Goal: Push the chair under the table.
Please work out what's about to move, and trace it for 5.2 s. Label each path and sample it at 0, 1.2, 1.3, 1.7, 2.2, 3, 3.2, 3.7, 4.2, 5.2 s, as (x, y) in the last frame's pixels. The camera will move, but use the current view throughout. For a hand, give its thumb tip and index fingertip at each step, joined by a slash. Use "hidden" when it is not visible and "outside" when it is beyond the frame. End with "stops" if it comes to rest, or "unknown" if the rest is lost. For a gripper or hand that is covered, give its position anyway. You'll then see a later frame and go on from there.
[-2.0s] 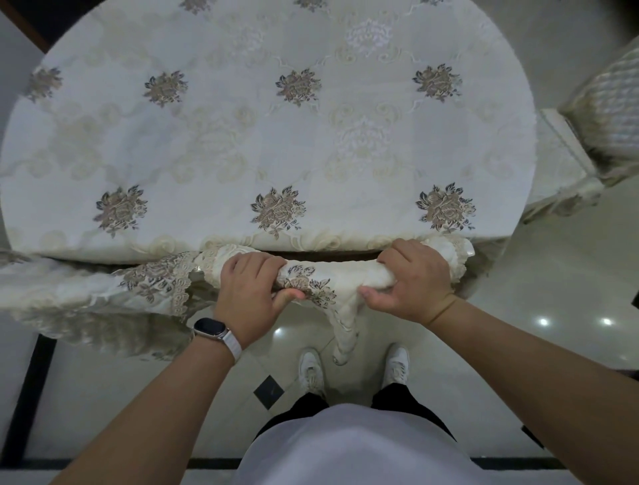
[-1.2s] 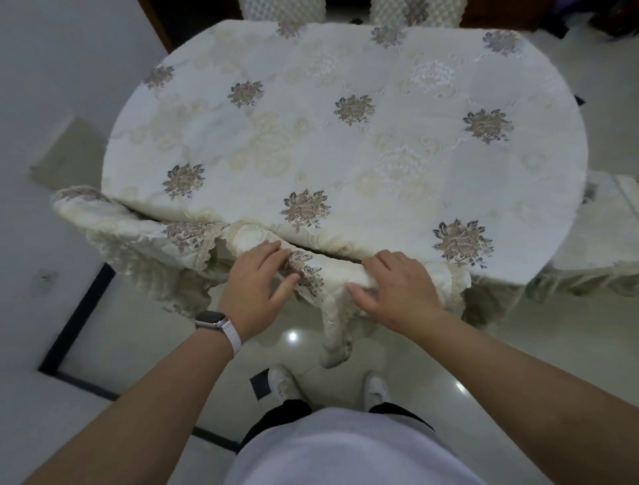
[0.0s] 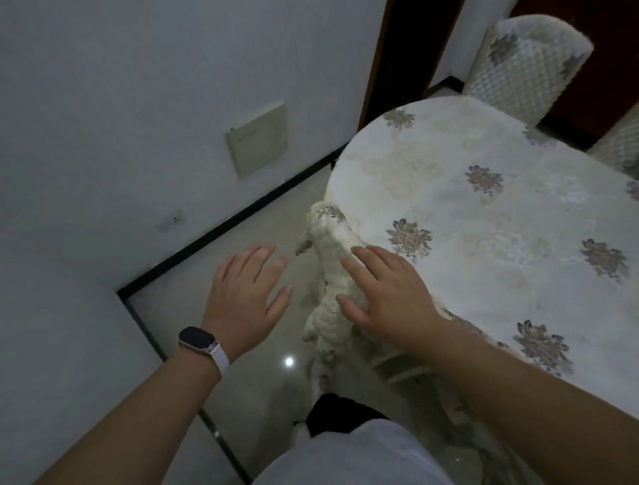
left hand: (285, 285)/(280, 259) (198, 81)/(197, 74) (192, 67)/(193, 60) (214, 34)/(220, 28) (289, 13)/(295, 8) outside outside outside outside outside
right hand: (342, 295)/(349, 262) (239, 95)/(249, 85) (230, 76)/(242, 67) (254, 43)/(267, 37) (322, 28)/(333, 26) outside/(431, 0) outside outside outside outside

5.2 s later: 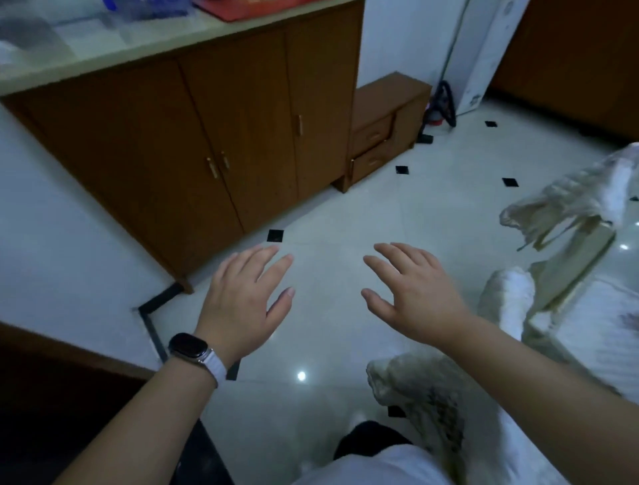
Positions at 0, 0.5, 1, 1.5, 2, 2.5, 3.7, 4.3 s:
cream quilted dining chair: (479, 390) (479, 390) (479, 390) (479, 390) (479, 390) (479, 390) (505, 396) (582, 409)
left hand: (287, 287)/(283, 258) (340, 180)/(341, 166) (421, 148)/(428, 139) (471, 183)/(490, 183) (493, 242)/(519, 247) (514, 334)/(533, 340) (540, 333)/(543, 329) outside
right hand: (368, 288)/(373, 261) (386, 191)/(393, 180) (463, 175)/(479, 171) (494, 218)/(522, 228) (508, 295)/(541, 319) (519, 423)/(551, 461) (532, 392)/(548, 438) outside

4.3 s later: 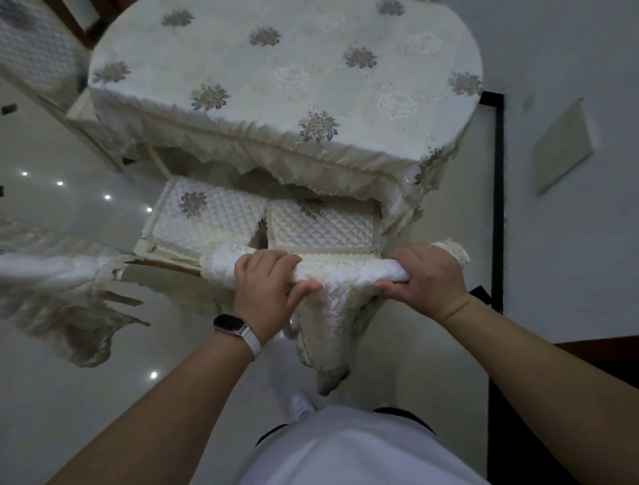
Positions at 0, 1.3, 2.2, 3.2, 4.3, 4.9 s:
cream quilted dining chair: (334, 270) (324, 206) (316, 165) (324, 195) (322, 189) (348, 202)
left hand: (315, 273)/(294, 262) (298, 136)/(285, 146) (283, 75)/(278, 86) (306, 124)/(298, 129) (288, 131)/(291, 128) (200, 183)/(193, 167)
right hand: (375, 272)/(399, 259) (351, 146)/(374, 160) (329, 94)/(352, 111) (345, 135)/(368, 145) (331, 138)/(345, 129) (251, 163)/(253, 146)

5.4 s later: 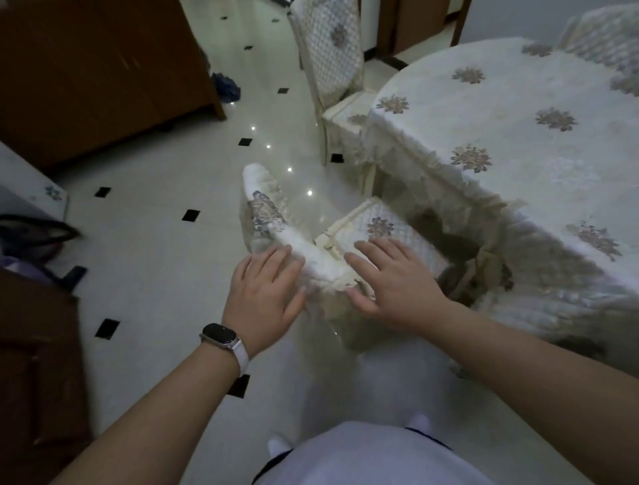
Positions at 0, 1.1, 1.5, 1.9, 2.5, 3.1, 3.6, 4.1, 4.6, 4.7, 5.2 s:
cream quilted dining chair: (319, 255) (319, 255) (319, 255) (319, 255) (319, 255) (314, 246) (314, 239) (335, 207) (347, 196) (350, 192) (375, 184)
left hand: (300, 287)/(296, 261) (127, 206)/(130, 190) (173, 165)/(181, 153) (223, 166)/(237, 158) (245, 189)/(262, 187) (259, 200)/(271, 194) (267, 196)/(276, 191) (298, 156)/(307, 154) (318, 145)/(326, 145) (324, 141)/(331, 141) (359, 134)/(362, 141)
right hand: (351, 288)/(355, 259) (167, 199)/(184, 184) (205, 160)/(223, 151) (250, 172)/(272, 168) (269, 213)/(298, 220) (278, 233)/(307, 238) (283, 221)/(311, 233) (316, 177)/(343, 194) (335, 164)/(360, 183) (340, 160)/(365, 179) (384, 156)/(405, 174)

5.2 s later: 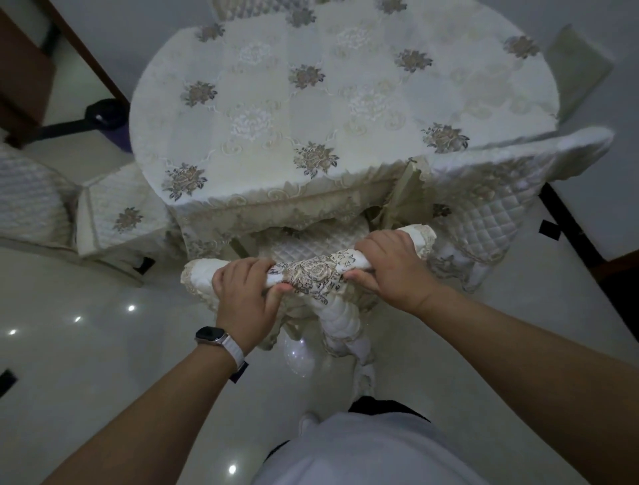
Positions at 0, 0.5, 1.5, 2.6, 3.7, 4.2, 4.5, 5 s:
cream quilted dining chair: (315, 278) (316, 244) (304, 200) (306, 209) (327, 262) stops
left hand: (284, 274)/(269, 267) (287, 230)/(273, 232) (282, 196)/(271, 191) (268, 207)/(261, 195) outside outside outside outside
right hand: (347, 265)/(360, 248) (342, 224)/(355, 214) (329, 182)/(344, 174) (312, 195)/(310, 175) outside outside outside outside

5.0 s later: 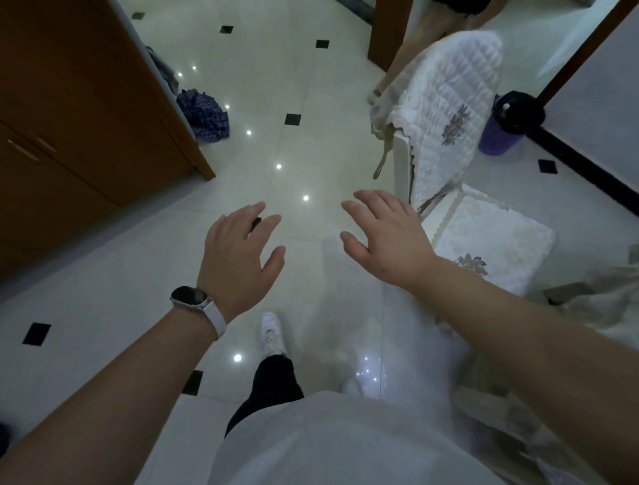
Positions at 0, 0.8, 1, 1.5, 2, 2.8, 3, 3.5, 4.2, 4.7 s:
cream quilted dining chair: (454, 170) (454, 170) (454, 170) (454, 170) (454, 170) (454, 170) (442, 192) (438, 196) (490, 206) (520, 221)
left hand: (279, 245)/(272, 218) (249, 80)/(253, 62) (275, 53)/(279, 37) outside outside (443, 12)/(462, 18) (448, 30)/(466, 41) (454, 45)/(471, 57) (553, 27)/(558, 52) (619, 22)/(619, 53)
right hand: (347, 232)/(352, 207) (306, 77)/(320, 66) (325, 51)/(339, 44) outside outside (422, 44)/(438, 63) (428, 62)/(441, 84) (434, 62)/(440, 89) (524, 51)/(524, 85) (591, 52)/(577, 96)

